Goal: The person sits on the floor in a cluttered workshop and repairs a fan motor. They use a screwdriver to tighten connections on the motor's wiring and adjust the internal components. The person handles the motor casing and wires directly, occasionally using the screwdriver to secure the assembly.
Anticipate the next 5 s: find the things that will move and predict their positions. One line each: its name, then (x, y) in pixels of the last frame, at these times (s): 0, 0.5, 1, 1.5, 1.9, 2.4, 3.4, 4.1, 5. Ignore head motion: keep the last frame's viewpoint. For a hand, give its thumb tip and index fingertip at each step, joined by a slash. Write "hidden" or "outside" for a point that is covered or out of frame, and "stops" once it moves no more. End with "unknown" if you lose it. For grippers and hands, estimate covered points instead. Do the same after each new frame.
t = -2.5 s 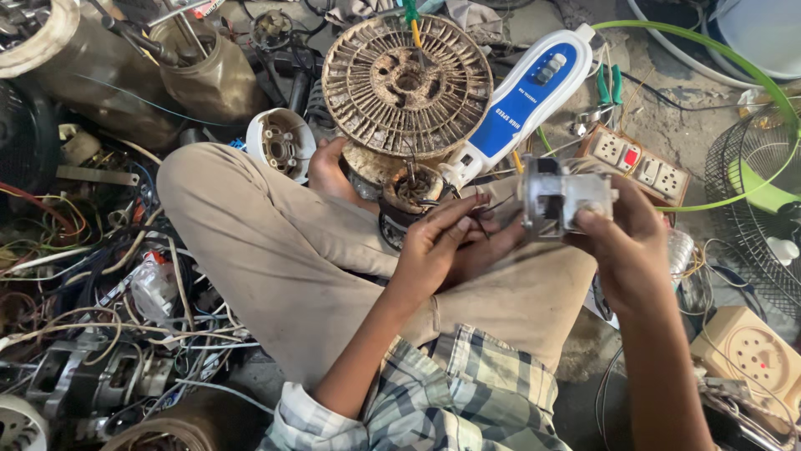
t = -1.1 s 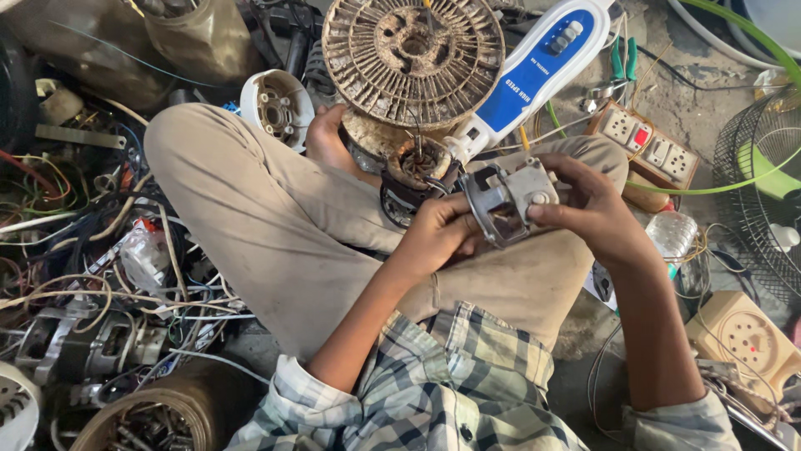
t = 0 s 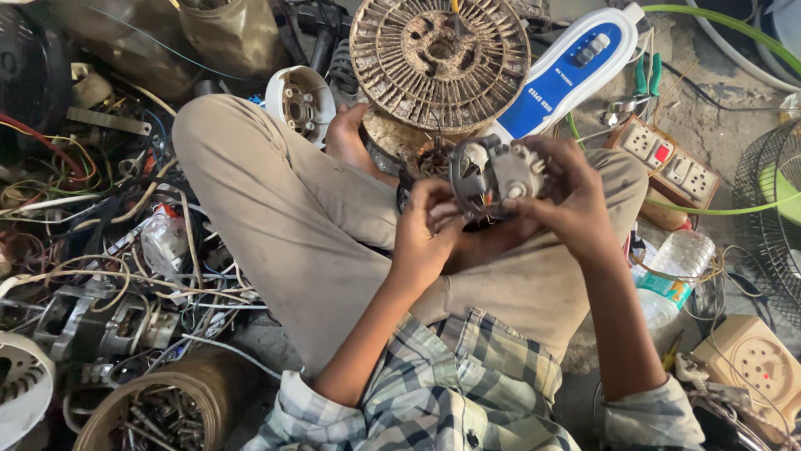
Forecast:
metal motor end cover with gearbox: (496, 175) (473, 163) (461, 154) (466, 153) (468, 146) (502, 182) (559, 343) stops
fan motor with coloured wires: (425, 178) (440, 198) (438, 189) (445, 190) (446, 188) (451, 195) (454, 181) (454, 172) (449, 175)
left hand: (465, 217)/(455, 187) (476, 215)/(422, 164) (468, 206)/(417, 168) (478, 209)/(425, 162) (478, 208)/(422, 161) (478, 209)/(426, 166) (472, 210)/(420, 159) (474, 204)/(421, 154) (466, 202)/(419, 151)
right hand: (510, 206)/(529, 143) (488, 178)/(488, 114) (486, 179)/(476, 116) (494, 180)/(474, 120) (488, 168)/(475, 107) (521, 225)/(520, 177) (495, 190)/(471, 115) (489, 195)/(488, 145) (471, 210)/(480, 168)

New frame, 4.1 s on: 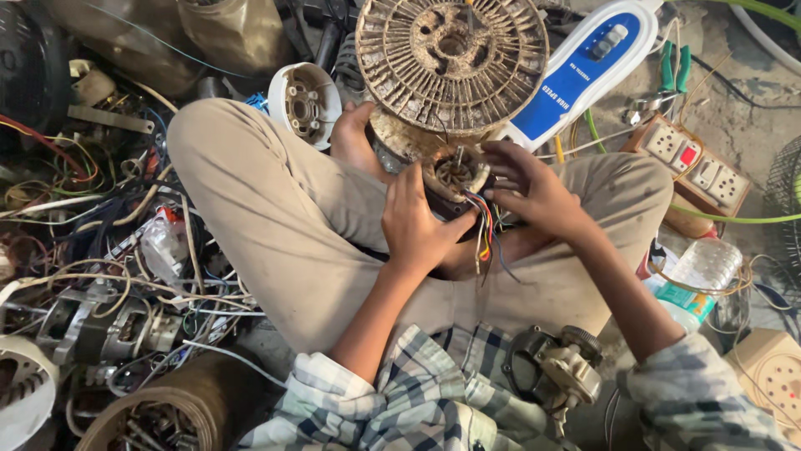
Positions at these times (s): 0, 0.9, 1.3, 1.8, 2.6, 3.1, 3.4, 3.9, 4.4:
metal motor end cover with gearbox: (554, 367) (554, 367) (554, 367) (554, 367) (554, 367) (554, 367) (554, 367) (581, 377) (571, 350)
fan motor with coloured wires: (453, 179) (448, 182) (453, 188) (457, 187) (463, 188) (462, 190) (463, 186) (456, 215) (456, 215)
left hand: (476, 211)/(419, 158) (467, 210)/(416, 155) (456, 223)/(432, 149) (418, 209)/(436, 134) (414, 173)/(420, 156) (421, 175)/(424, 167) (420, 169)/(418, 128) (389, 144)/(386, 155) (504, 304)/(518, 298)
right hand: (493, 199)/(492, 145) (474, 215)/(484, 169) (473, 220)/(453, 137) (456, 215)/(480, 146) (453, 218)/(488, 152) (454, 224)/(484, 150) (453, 222)/(491, 161) (609, 377)/(577, 313) (599, 288)/(578, 233)

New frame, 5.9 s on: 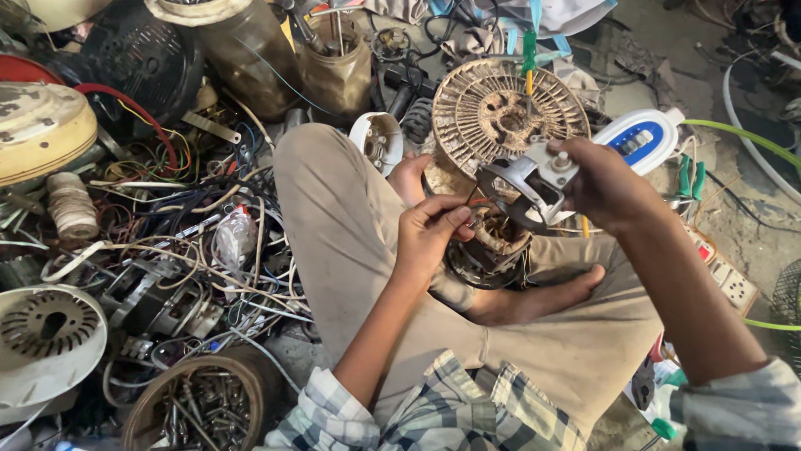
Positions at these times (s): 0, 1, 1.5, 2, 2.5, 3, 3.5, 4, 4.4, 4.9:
metal motor end cover with gearbox: (532, 185) (480, 218) (475, 206) (479, 201) (494, 204) (509, 195) (520, 187) (463, 178) (481, 169) (508, 198)
left hand: (464, 211)/(468, 204) (445, 222)/(448, 191) (451, 228)/(441, 190) (443, 189)/(438, 163) (445, 172)/(442, 168) (458, 152)/(453, 149) (481, 160)/(477, 135) (430, 150)/(444, 148) (480, 128)/(474, 134) (532, 177)/(490, 144)
right hand: (558, 142)/(549, 156) (495, 228)/(506, 172) (476, 220)/(485, 158) (469, 204)/(482, 153) (487, 203)/(484, 159) (497, 162)/(495, 145) (481, 158)/(491, 149) (486, 261)/(526, 206) (484, 250)/(521, 201) (480, 255)/(509, 219)

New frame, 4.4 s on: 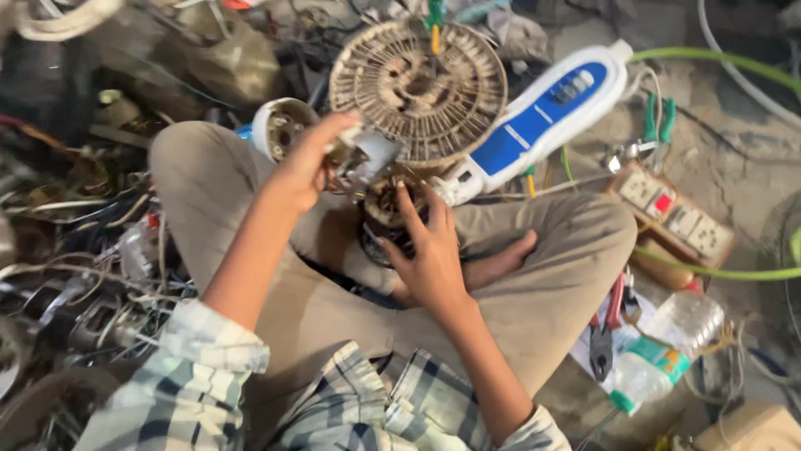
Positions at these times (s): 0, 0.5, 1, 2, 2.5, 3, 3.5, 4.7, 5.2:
metal motor end cover with gearbox: (360, 158) (387, 181) (378, 181) (388, 187) (413, 199) (399, 209) (395, 213) stops
fan motor with coloured wires: (394, 215) (395, 227) (392, 229) (396, 234) (405, 247) (395, 257) (395, 258) (395, 253) (395, 261)
left hand: (351, 114)/(359, 121) (406, 158)/(377, 129) (383, 148)/(377, 140) (402, 157)/(385, 136) (433, 182)/(411, 130) (417, 205)/(406, 153) (413, 207)/(406, 160) (400, 190)/(401, 161) (405, 199)/(408, 164)
right hand: (383, 242)/(401, 185) (383, 247)/(404, 205) (382, 252)/(399, 206) (387, 253)/(402, 210) (396, 267)/(411, 224) (387, 271)/(410, 222) (399, 229)/(407, 211) stops

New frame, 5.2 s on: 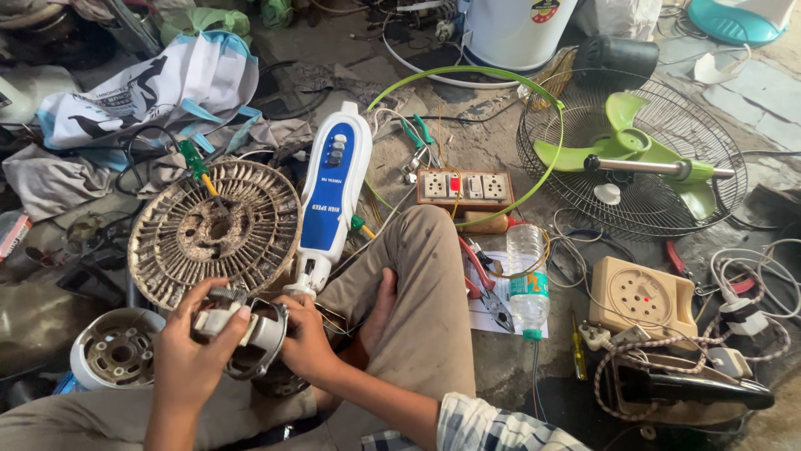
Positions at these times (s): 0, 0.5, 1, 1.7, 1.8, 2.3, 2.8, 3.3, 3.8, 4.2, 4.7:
metal motor end cover with gearbox: (240, 332) (242, 313) (239, 321) (245, 317) (248, 316) (246, 316) (248, 312) (237, 308) (228, 305) (243, 301) (213, 253)
fan motor with coloured wires: (280, 371) (282, 347) (268, 358) (269, 352) (269, 353) (269, 352) (270, 352) (270, 350) (271, 333) (273, 332) (242, 315)
white and blue fan stand: (330, 194) (330, 194) (330, 194) (330, 194) (330, 194) (330, 194) (330, 194) (330, 194) (330, 194) (330, 194) (326, 178)
left hand: (243, 312)/(224, 282) (255, 306)/(205, 270) (225, 278)/(200, 267) (223, 276)/(209, 272) (222, 274)/(211, 270) (220, 275)/(211, 273) (220, 270)/(211, 264) (156, 285)/(154, 262) (309, 338)/(226, 344) (318, 337)/(239, 341) (282, 329)/(180, 325)
right hand: (264, 335)/(263, 316) (322, 312)/(322, 289) (245, 356)/(254, 279) (242, 351)/(257, 275) (243, 349)/(258, 273) (241, 352)/(256, 275) (238, 348)/(257, 273) (243, 347)/(260, 273) (239, 348)/(253, 267) (252, 346)/(264, 232) (235, 233)/(211, 194)

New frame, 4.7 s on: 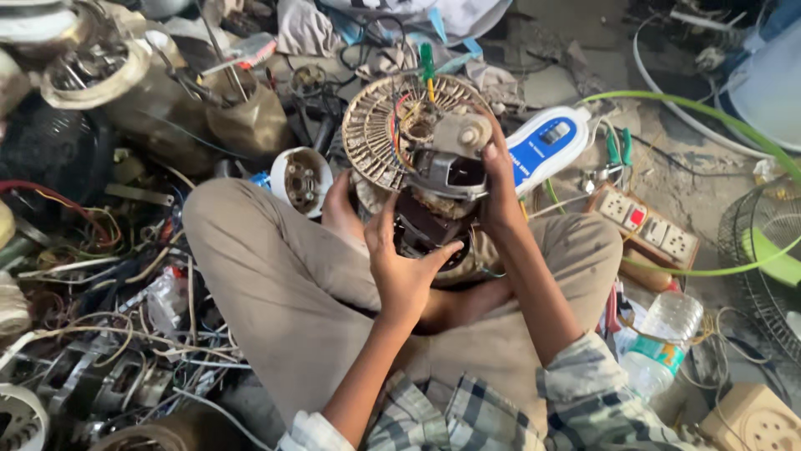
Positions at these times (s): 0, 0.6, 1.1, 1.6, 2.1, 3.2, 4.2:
metal motor end cover with gearbox: (453, 153) outside outside outside outside outside outside
fan motor with coloured wires: (434, 215) outside outside outside outside outside outside
white and blue fan stand: (544, 145) (531, 149) (542, 121) (533, 117) (531, 125) (528, 118) (534, 104)
left hand: (460, 245)/(397, 193) (579, 20)/outside outside outside outside outside outside
right hand: (492, 146)/(475, 106) outside outside outside outside (789, 4)/outside (711, 14)/outside

